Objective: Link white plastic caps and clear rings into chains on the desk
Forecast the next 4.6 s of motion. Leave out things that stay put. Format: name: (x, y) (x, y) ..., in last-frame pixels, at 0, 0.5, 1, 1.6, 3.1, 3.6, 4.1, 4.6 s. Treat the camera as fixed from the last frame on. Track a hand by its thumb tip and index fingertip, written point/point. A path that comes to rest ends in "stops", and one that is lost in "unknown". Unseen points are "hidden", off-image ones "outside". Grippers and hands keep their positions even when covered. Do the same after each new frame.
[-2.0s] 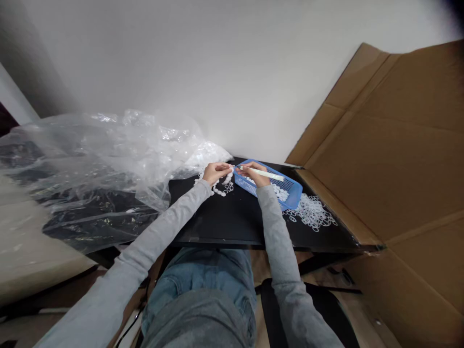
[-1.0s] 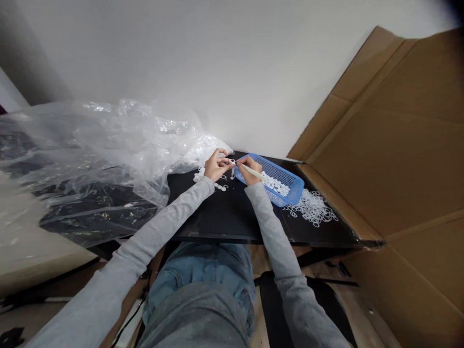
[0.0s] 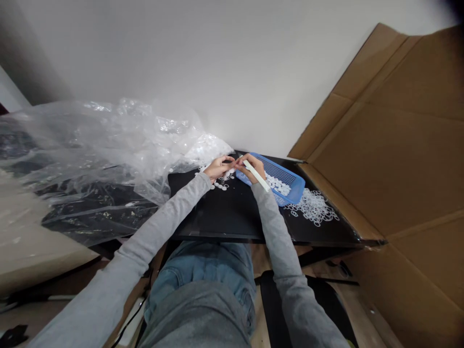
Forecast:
white craft knife: (256, 175) (269, 170) (268, 168) (264, 169) (256, 175) (263, 173) (273, 169) (266, 168)
left hand: (239, 163)/(234, 162) (239, 175)/(234, 167) (235, 164)/(228, 157) (235, 165)/(229, 157) (237, 163)/(236, 162) (241, 175)/(238, 166) (235, 164)/(229, 158) (236, 163)/(231, 158)
right hand: (234, 166)/(240, 166) (259, 157)/(264, 158) (245, 157)/(247, 160) (239, 163)/(244, 165) (236, 162)/(240, 163) (251, 155)/(256, 161) (259, 149)/(255, 155) (240, 159)/(244, 163)

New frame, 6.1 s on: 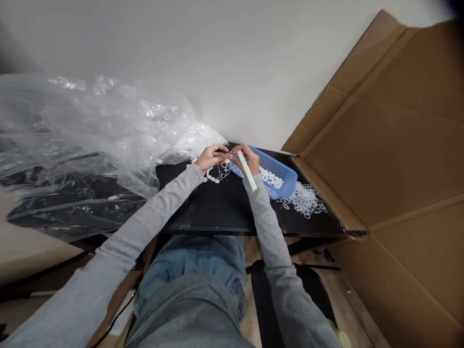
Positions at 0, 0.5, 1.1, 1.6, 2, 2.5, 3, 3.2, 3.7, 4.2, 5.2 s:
white craft knife: (246, 169) (261, 164) (258, 162) (257, 162) (257, 162) (248, 166) (256, 163) (251, 167) (252, 169) (252, 168) (256, 167)
left hand: (234, 156)/(227, 153) (230, 166)/(228, 158) (226, 156)/(221, 148) (227, 157)/(222, 149) (227, 157)/(223, 151) (227, 160)/(222, 152) (233, 156)/(227, 154) (232, 155)/(228, 152) (233, 155)/(232, 154) (230, 150)/(228, 150) (233, 153)/(230, 157)
right hand: (227, 156)/(234, 155) (251, 148)/(257, 149) (232, 156)/(236, 157) (231, 156)/(236, 157) (232, 157)/(236, 159) (233, 155)/(234, 157) (242, 146)/(239, 146) (232, 154)/(234, 152) (231, 154)/(238, 155) (233, 153)/(238, 155) (240, 148)/(244, 152)

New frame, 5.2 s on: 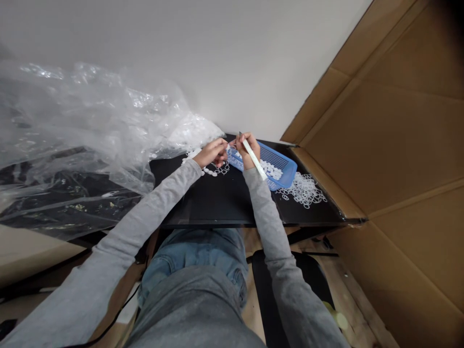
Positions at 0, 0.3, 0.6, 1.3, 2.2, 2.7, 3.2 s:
left hand: (229, 144)/(226, 149) (221, 136)/(218, 140) (229, 139)/(223, 143) (230, 145)/(229, 146) (227, 142)/(226, 146) (216, 131)/(215, 138) (222, 136)/(221, 140)
right hand: (237, 139)/(241, 142) (238, 138)/(243, 142) (236, 139)/(241, 142) (228, 144)/(227, 142) (230, 144)/(231, 146) (242, 137)/(240, 139) (226, 148)/(225, 154)

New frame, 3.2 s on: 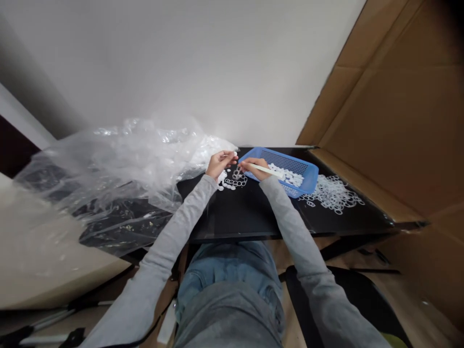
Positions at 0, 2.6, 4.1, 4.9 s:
white craft knife: (264, 170) (349, 156) (263, 177) (273, 171)
single white plastic cap: hidden (253, 147) (247, 158) (252, 162)
left hand: (235, 152)/(235, 156) (250, 149)/(254, 145) (250, 159)/(246, 151) (252, 167)/(246, 158)
right hand: (240, 162)/(241, 167) (327, 138)/(337, 144) (248, 158)/(260, 160) (250, 161)/(259, 164)

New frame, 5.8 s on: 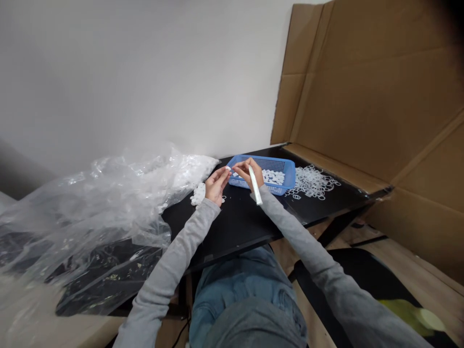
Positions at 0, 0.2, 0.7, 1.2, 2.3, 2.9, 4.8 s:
white craft knife: (254, 184) (267, 178) (261, 177) (261, 175) (273, 178) (270, 181) (220, 213)
single white plastic cap: (228, 168) (228, 168) (228, 170) (229, 171) (238, 180) hidden hidden
left hand: (229, 171)/(227, 168) (229, 171)/(227, 169) (230, 171)/(226, 169) (233, 173)/(227, 171) (244, 181)/(240, 180) (234, 166)/(232, 162) unknown
right hand: (234, 168)/(246, 170) (252, 155)/(245, 160) (234, 169)/(238, 171) (234, 169)/(237, 171) (256, 156)/(256, 160) (249, 162)/(251, 166) (205, 210)/(196, 204)

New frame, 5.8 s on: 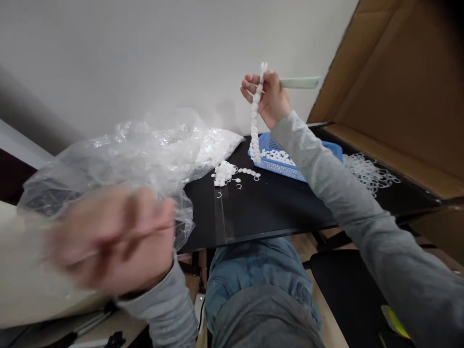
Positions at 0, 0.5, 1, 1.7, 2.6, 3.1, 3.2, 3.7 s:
white craft knife: (294, 84) (296, 135) (263, 165) (289, 153) (280, 155) stops
double-row strip of white caps: (255, 116) (257, 155) (247, 177) (244, 184) stops
right hand: (264, 67)/(263, 77) (256, 105)/(259, 118) (247, 150)/(256, 151) (259, 135)/(261, 147) (247, 151)/(256, 155) (245, 155)/(255, 156) stops

